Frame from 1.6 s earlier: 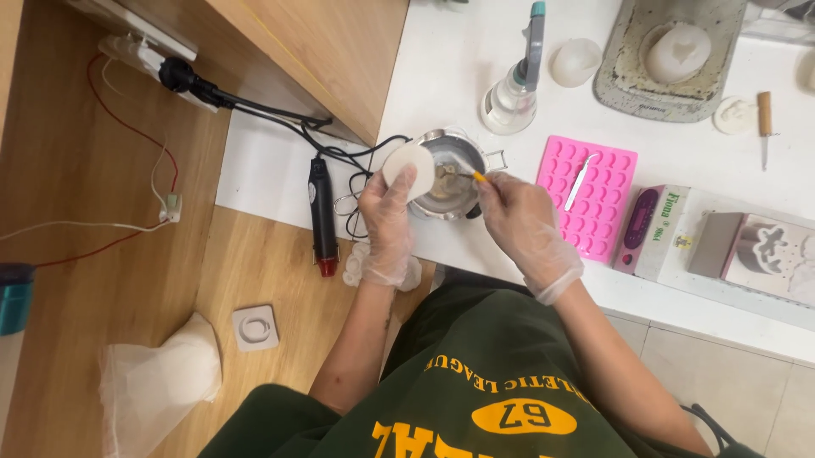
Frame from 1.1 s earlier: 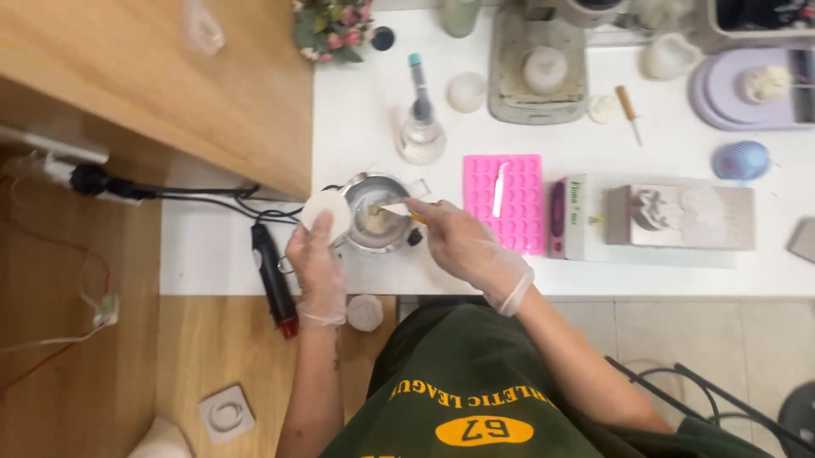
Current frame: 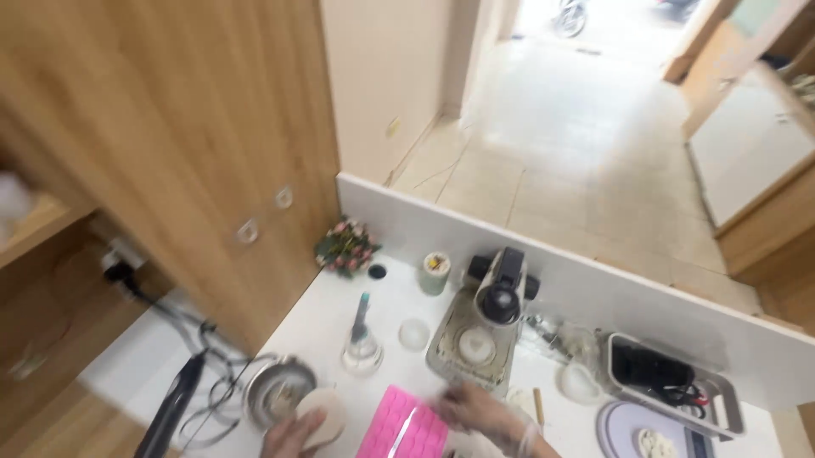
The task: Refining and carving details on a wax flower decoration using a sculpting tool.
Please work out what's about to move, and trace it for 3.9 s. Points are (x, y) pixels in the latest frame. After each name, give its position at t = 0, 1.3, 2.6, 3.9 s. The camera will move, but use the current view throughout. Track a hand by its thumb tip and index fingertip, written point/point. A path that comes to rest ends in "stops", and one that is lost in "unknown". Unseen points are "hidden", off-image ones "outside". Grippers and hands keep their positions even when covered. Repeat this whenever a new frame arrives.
white petal mold with wax petal: hidden (252, 423) (250, 416) (332, 404)
translucent petal mold half: hidden (319, 422) (316, 405) (322, 407)
right hand: (438, 410)/(446, 415) (236, 428)/(255, 401) outside/(250, 386) (362, 407)/(328, 383)

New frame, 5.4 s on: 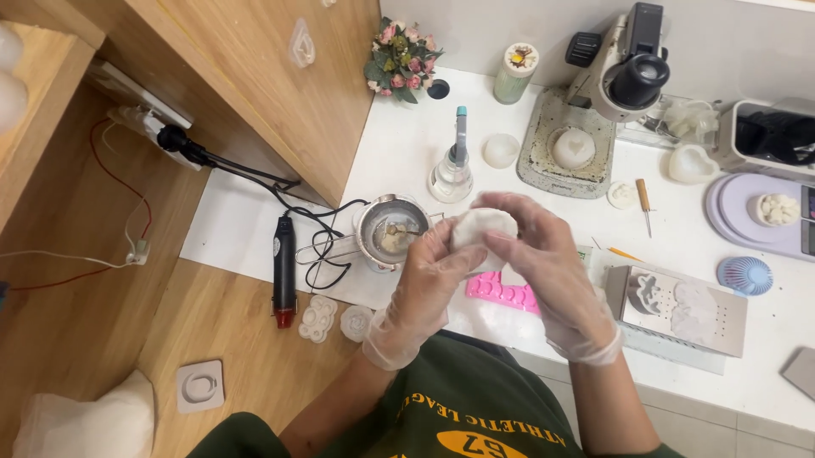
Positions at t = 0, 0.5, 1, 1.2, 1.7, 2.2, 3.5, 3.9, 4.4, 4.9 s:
wooden-handled needle tool: (644, 201) (644, 201) (644, 201) (644, 201) (621, 203) (670, 161) (548, 244) (547, 244) (555, 253) (550, 253)
white petal mold with wax petal: (484, 237) (487, 237) (481, 243) (487, 238) (558, 232) (589, 228) (419, 207) (418, 211) (428, 215) (427, 216)
left hand: (480, 249)/(484, 219) (448, 223)/(487, 212) (450, 217)/(495, 214) (456, 216)/(500, 210) (515, 221)/(551, 205) (552, 220)/(586, 190) (366, 180)/(416, 155) (365, 185)/(416, 163) (374, 187)/(429, 165) (372, 187)/(430, 170)
right hand: (492, 232)/(485, 203) (512, 222)/(508, 192) (779, 256)/(760, 240) (765, 237)/(752, 231) (622, 221)/(628, 222) (671, 177)/(670, 178) (501, 230)/(501, 225) (504, 230)/(503, 228) (512, 242)/(514, 241) (508, 243)/(508, 246)

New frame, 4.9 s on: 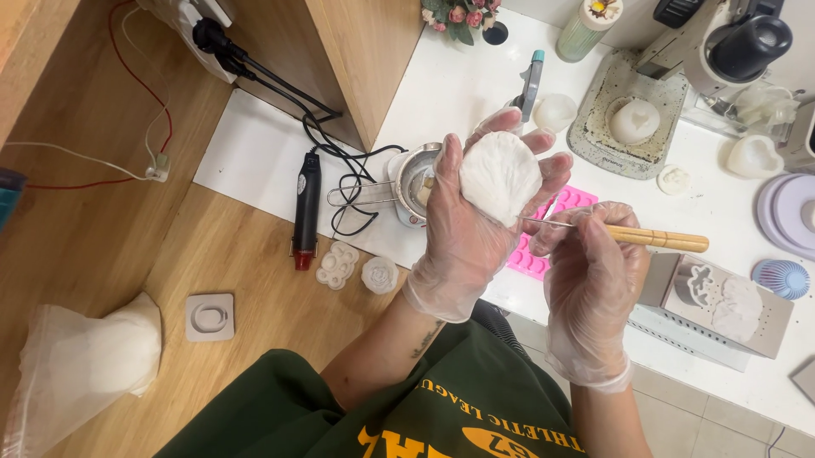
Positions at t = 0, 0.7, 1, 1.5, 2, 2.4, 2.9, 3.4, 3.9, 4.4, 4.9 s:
wooden-handled needle tool: (634, 235) outside outside outside outside outside outside outside outside outside outside
white petal mold with wax petal: (499, 177) (597, 157) (634, 147) (666, 134) (649, 137) (642, 135) (635, 131) (637, 130) (642, 128) (647, 125) (653, 140)
left hand: (442, 134)/(512, 123) (570, 123)/(620, 122) (618, 122)/(656, 126) (659, 91)/(680, 93) (644, 102)/(661, 101) (636, 105)/(653, 102) (625, 102)/(650, 102) (628, 100)/(647, 96) (635, 97)/(651, 93) (647, 88)/(675, 90) (644, 105)/(675, 115)
right hand: (594, 218)/(591, 222) (797, 282)/(772, 295) outside outside outside outside outside outside outside outside outside

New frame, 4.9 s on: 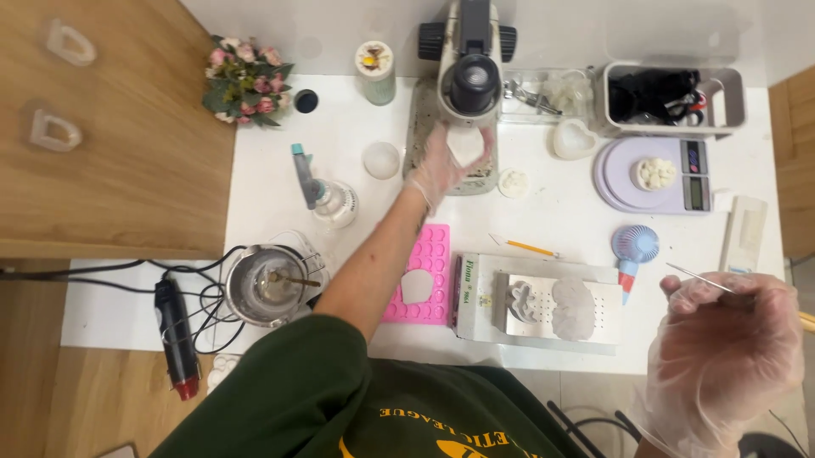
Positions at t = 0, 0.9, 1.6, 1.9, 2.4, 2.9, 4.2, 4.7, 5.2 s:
wooden-handled needle tool: (739, 294) (307, 315) (236, 337) (239, 332) (251, 340) (244, 347) (249, 348) (253, 355) (257, 377)
white petal mold with wax petal: (465, 145) (216, 280) (165, 299) (157, 301) (154, 303) (154, 305) (149, 310) (154, 300) (148, 295)
left hand: (442, 116)/(474, 116) (154, 272)/(189, 230) (101, 295)/(137, 248) (92, 300)/(130, 248) (83, 301)/(123, 247) (85, 303)/(125, 249) (73, 309)/(123, 249) (76, 303)/(129, 241) (70, 302)/(120, 239)
right hand: (765, 295)/(728, 308) (275, 307)/(274, 311) (210, 330)/(216, 328) (213, 327)/(218, 325) (223, 328)/(231, 328) (213, 337)/(225, 336) (216, 342)/(223, 340) (216, 348)/(226, 339) (214, 353)/(217, 347)

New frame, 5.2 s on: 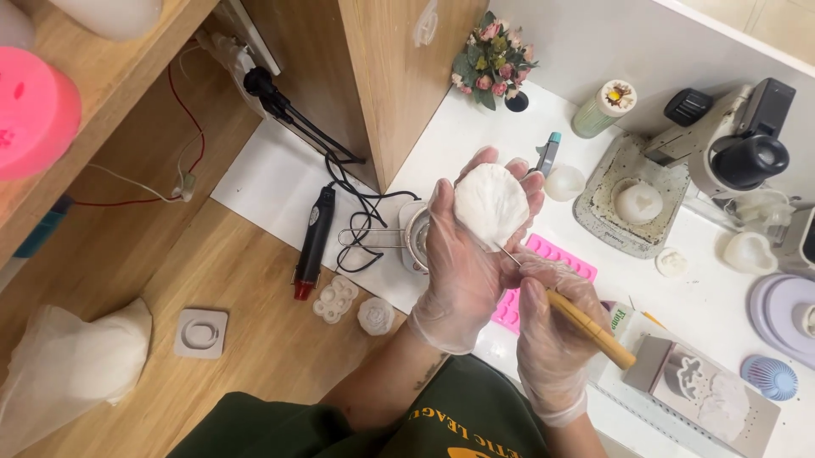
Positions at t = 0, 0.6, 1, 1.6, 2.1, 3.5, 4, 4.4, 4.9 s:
wooden-handled needle tool: (577, 318) (556, 316) (544, 336) (569, 346) (601, 343) (641, 315) (643, 304) (647, 301) (664, 281)
white petal mold with wax petal: (492, 205) (484, 207) (485, 211) (488, 218) (492, 222) (506, 235) (508, 238) (506, 238) (514, 249)
left hand: (438, 178)/(491, 151) (432, 180)/(482, 151) (433, 186)/(483, 157) (436, 191)/(488, 165) (442, 191)/(497, 169) (468, 189)/(533, 192) (478, 188)/(541, 199) (478, 188)/(543, 200) (490, 194)/(554, 219)
right hand: (528, 280)/(533, 276) (514, 278)/(521, 269) (514, 290)/(512, 269) (537, 290)/(524, 283) (581, 291)/(557, 290) (624, 275)/(602, 283) (621, 260)/(603, 264) (622, 255)/(604, 261) (631, 243)/(620, 255)

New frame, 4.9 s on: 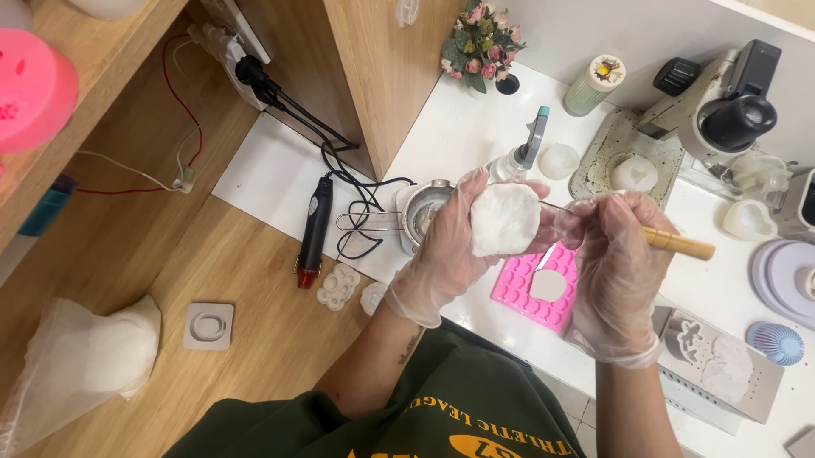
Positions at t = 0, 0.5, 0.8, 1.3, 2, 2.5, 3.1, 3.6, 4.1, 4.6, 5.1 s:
wooden-handled needle tool: (649, 235) (647, 232) (646, 233) (646, 224) (618, 195) (595, 190) (601, 156) (615, 142) (633, 146) (677, 147) (718, 147)
white petal mold with wax petal: (504, 219) (501, 218) (501, 217) (503, 221) (494, 227) (468, 239) (484, 244) (486, 236) (508, 225) (541, 225) (557, 224)
left hand: (477, 166)/(542, 186) (477, 166)/(541, 187) (479, 165)/(542, 188) (484, 167)/(544, 191) (480, 172)/(533, 195) (459, 181)/(512, 209) (471, 191)/(525, 223) (466, 185)/(525, 207) (494, 174)/(550, 199) (532, 167)/(588, 201) (555, 160)/(612, 200)
right hand: (616, 201)/(607, 214) (615, 197)/(606, 209) (615, 198)/(608, 210) (615, 191)/(605, 205) (578, 175)/(572, 192) (545, 177)/(545, 201) (551, 169)/(552, 191) (564, 150)/(564, 178) (586, 146)/(585, 170) (628, 144)/(624, 170) (667, 136)/(660, 166)

